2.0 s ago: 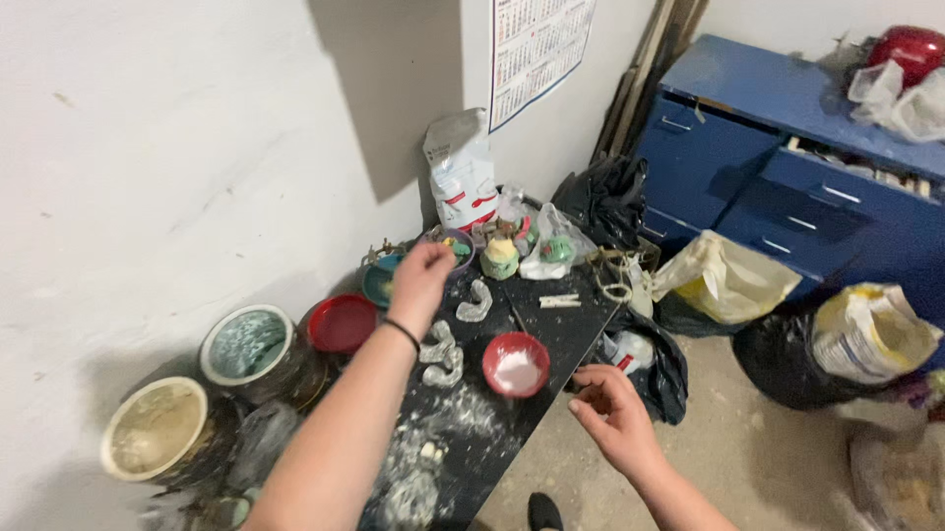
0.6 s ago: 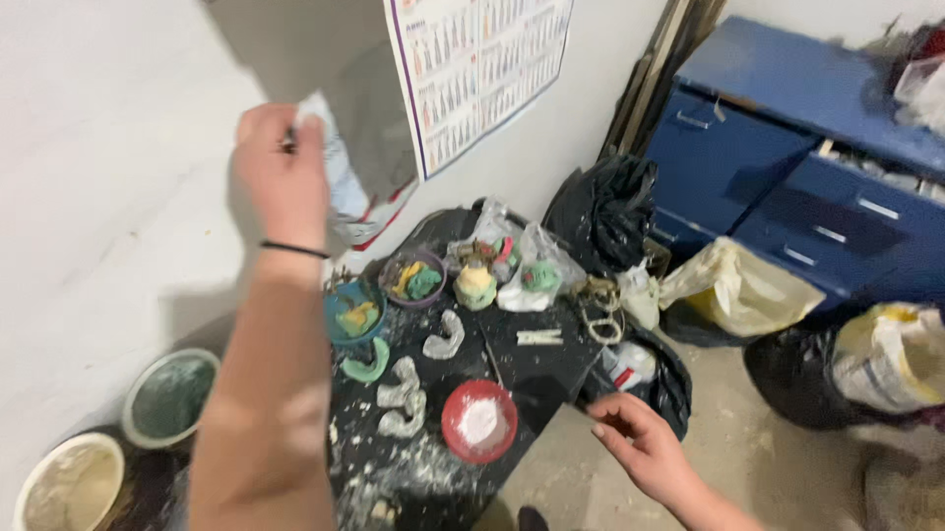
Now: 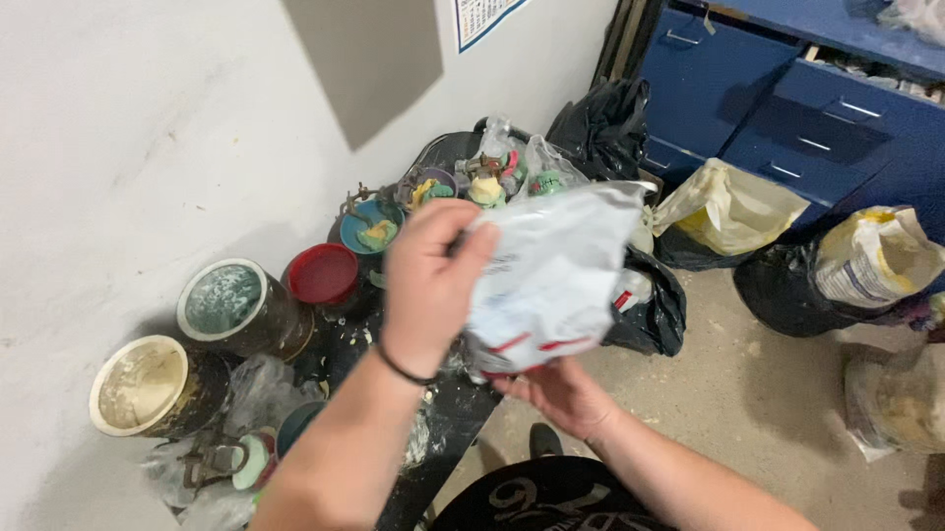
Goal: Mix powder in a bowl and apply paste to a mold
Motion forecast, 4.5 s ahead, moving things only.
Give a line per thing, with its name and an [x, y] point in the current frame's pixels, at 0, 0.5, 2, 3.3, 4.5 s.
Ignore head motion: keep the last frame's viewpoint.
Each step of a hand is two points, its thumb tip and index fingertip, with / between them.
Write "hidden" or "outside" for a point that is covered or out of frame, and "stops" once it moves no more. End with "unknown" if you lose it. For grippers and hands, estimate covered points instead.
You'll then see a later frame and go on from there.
white and red powder bag: [549, 277] [617, 310] [597, 307] [603, 301] [593, 301]
left hand: [493, 228]/[486, 224] [533, 322]/[548, 313] [519, 327]/[502, 328] [517, 338]/[478, 286] [519, 339]/[479, 287]
right hand: [555, 355]/[504, 330] [621, 369]/[593, 351] [620, 356]/[609, 340] [636, 348]/[651, 316] [641, 349]/[655, 322]

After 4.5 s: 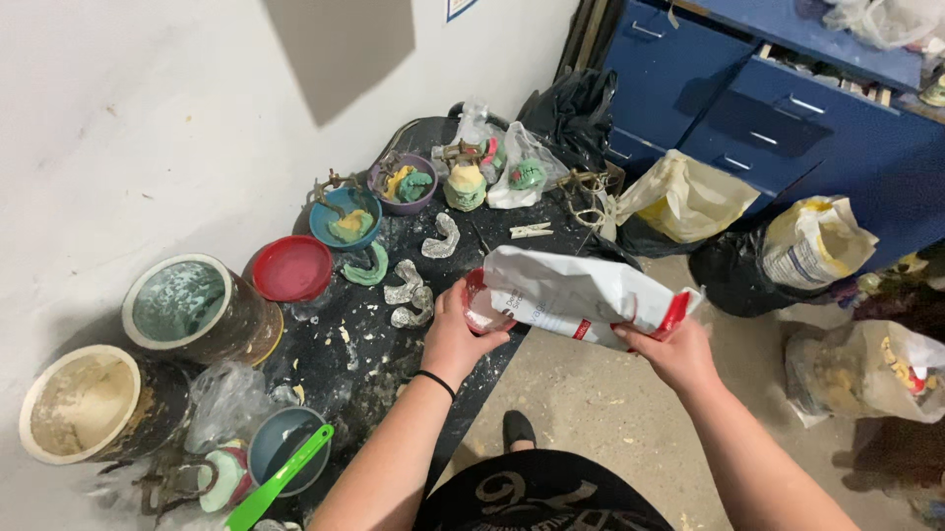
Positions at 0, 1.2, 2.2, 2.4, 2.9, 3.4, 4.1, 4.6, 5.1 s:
white and red powder bag: [579, 296] [579, 290] [593, 279] [590, 277] [581, 284] [585, 284] [591, 228] [592, 147] [502, 120]
left hand: [506, 336]/[462, 284] [506, 337]/[461, 284] [501, 336]/[452, 289] [498, 337]/[447, 290] [507, 335]/[460, 281] [506, 335]/[459, 281] [495, 242]/[451, 188] [646, 79]/[590, 67] [457, 74]/[459, 78]
right hand: [624, 342]/[637, 315] [616, 335]/[634, 307] [623, 319]/[615, 319] [621, 319]/[613, 320] [610, 324]/[614, 318] [610, 324]/[614, 315] [611, 276]/[577, 276] [583, 212]/[544, 201] [535, 206]/[522, 210]

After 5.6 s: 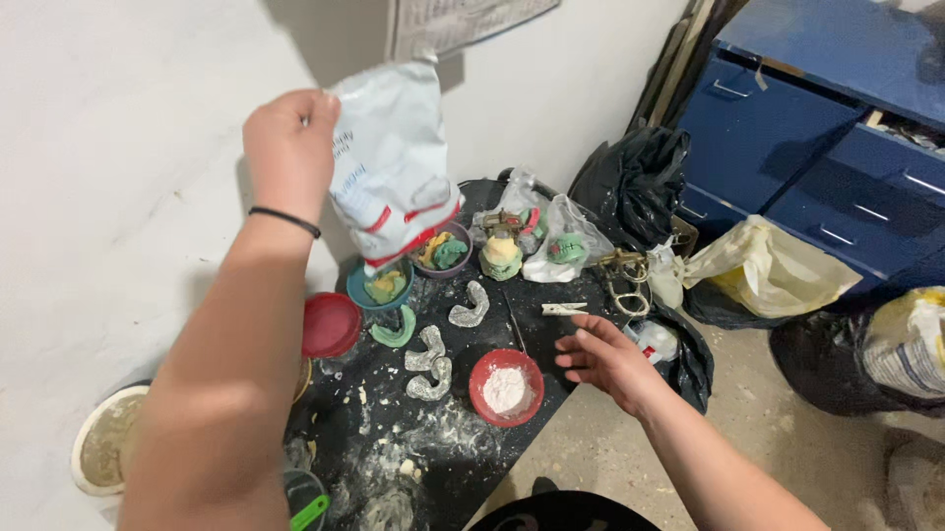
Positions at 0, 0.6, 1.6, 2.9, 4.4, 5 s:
white and red powder bag: [390, 162] [426, 151] [416, 173] stops
red mixing bowl: [506, 388] [506, 388] [446, 428] [346, 441] [453, 434] [449, 431]
red water bowl: [329, 324] [329, 324] [329, 324] [386, 357] [510, 427] [505, 424]
left hand: [330, 103]/[316, 139] [383, 115]/[372, 132] [397, 430]/[420, 403] [298, 462]/[332, 426] [413, 420]/[430, 402] [407, 419]/[430, 406]
right hand: [578, 333]/[572, 322] [558, 387]/[557, 374] [480, 414]/[471, 428] [420, 390]/[436, 375] [551, 467]/[572, 453] [543, 465]/[563, 448]

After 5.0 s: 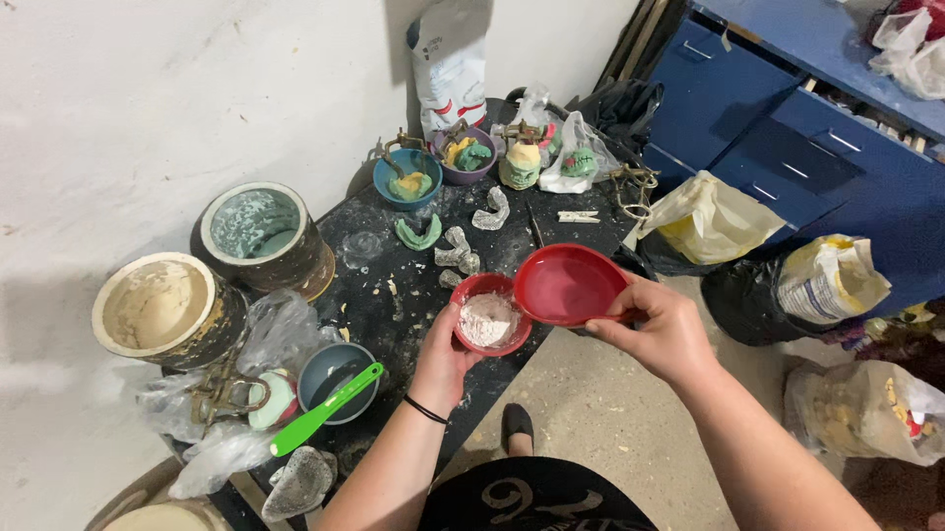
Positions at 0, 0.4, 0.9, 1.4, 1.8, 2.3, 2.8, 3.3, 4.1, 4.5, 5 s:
red mixing bowl: [490, 316] [468, 349] [436, 413] [433, 433] [448, 411] [564, 353] [596, 355] [564, 342] [555, 351] [546, 343] [547, 343]
red water bowl: [569, 286] [472, 240] [366, 225] stops
green spatula: [328, 409] [328, 409] [328, 409] [319, 414] [437, 327] [597, 367] [640, 345] [586, 346] [576, 331] [576, 342] [563, 355]
left hand: [457, 299]/[466, 297] [425, 343]/[452, 332] [393, 415]/[415, 389] [390, 432]/[409, 404] [397, 406]/[441, 375] [529, 322]/[554, 317] [555, 320]/[589, 318] [532, 303]/[561, 309] [522, 303]/[552, 313] [511, 298]/[540, 307] [529, 300]/[554, 309]
right hand: [591, 329]/[609, 314] [495, 276]/[510, 268] [377, 252]/[387, 250] [363, 407]/[341, 385] [475, 335]/[464, 322] [618, 350]/[615, 363] [657, 325]/[658, 340] [609, 333]/[608, 347] [602, 320]/[603, 331] [603, 337]/[603, 351] [584, 348]/[586, 360]

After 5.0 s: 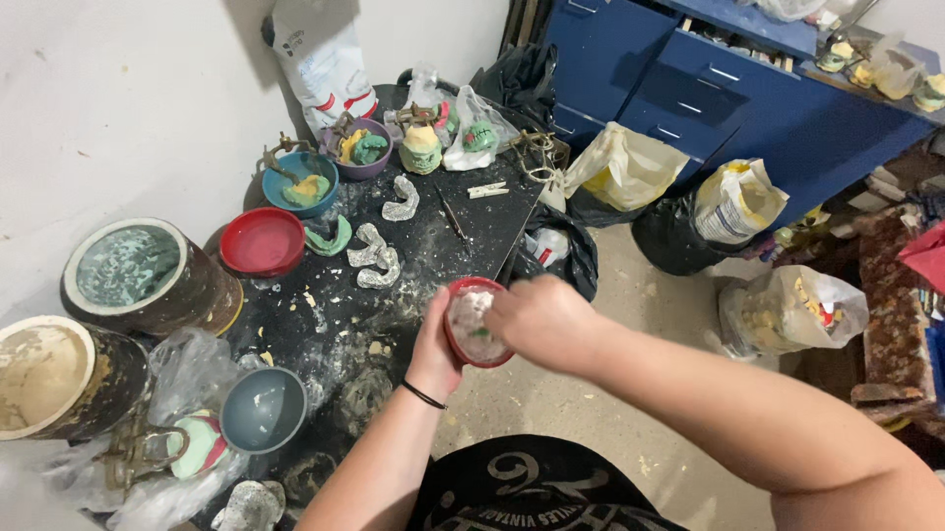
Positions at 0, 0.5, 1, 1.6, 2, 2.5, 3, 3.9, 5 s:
red mixing bowl: [475, 322] [491, 327] [491, 319] [474, 303] [486, 311] [480, 316] [427, 310] [331, 371] [406, 322]
red water bowl: [263, 242] [263, 242] [263, 242] [263, 242] [263, 242] [263, 242] [263, 242] [278, 235] [446, 257]
green spatula: [481, 332] [492, 306] [504, 289] [500, 292] [496, 281] [479, 288] [470, 323] [394, 371] [452, 341]
left hand: [448, 284]/[477, 287] [467, 287]/[491, 291] [475, 292]/[486, 277] [456, 284]/[460, 267] [470, 277]/[479, 267] [459, 282]/[466, 268] [392, 304]/[396, 287] [263, 394]/[303, 347] [362, 303]/[383, 280]
right hand: [507, 320]/[510, 330] [513, 291]/[519, 304] [522, 281]/[535, 286] [508, 298]/[537, 303] [510, 279]/[523, 279] [504, 277]/[513, 286] [460, 326]/[463, 306] [307, 267]/[316, 262] [485, 291]/[499, 272]

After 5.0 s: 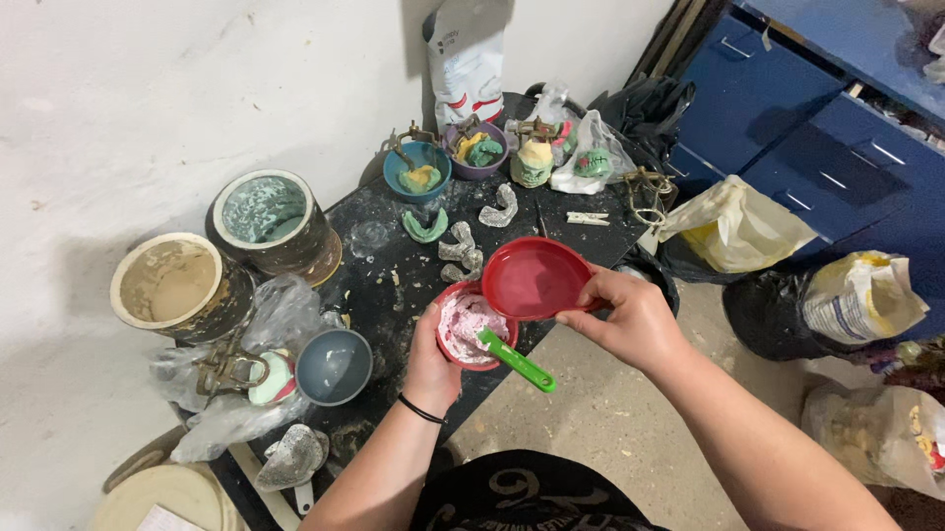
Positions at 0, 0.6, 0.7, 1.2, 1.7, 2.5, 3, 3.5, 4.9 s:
red mixing bowl: [475, 327] [469, 330] [466, 332] [428, 391] [410, 383] [542, 332] [557, 320] [572, 339] [556, 314]
red water bowl: [534, 279] [526, 282] [521, 280] [390, 242] [370, 219] stops
green spatula: [514, 358] [510, 363] [506, 364] [469, 430] [459, 414] [581, 312] [592, 316] [607, 314] [563, 320]
left hand: [441, 298]/[464, 281] [432, 304]/[455, 288] [428, 308]/[451, 291] [383, 371]/[418, 349] [352, 370]/[393, 343] [533, 310]/[539, 282] [544, 292]/[553, 275] [568, 331]/[577, 290] [548, 284]/[553, 261]
right hand: [561, 320]/[579, 306] [552, 318]/[573, 309] [548, 315]/[568, 310] [412, 271]/[424, 269] [387, 252]/[391, 232] [589, 319]/[611, 325] [600, 326]/[620, 342] [624, 328]/[639, 328] [597, 348]/[573, 318]

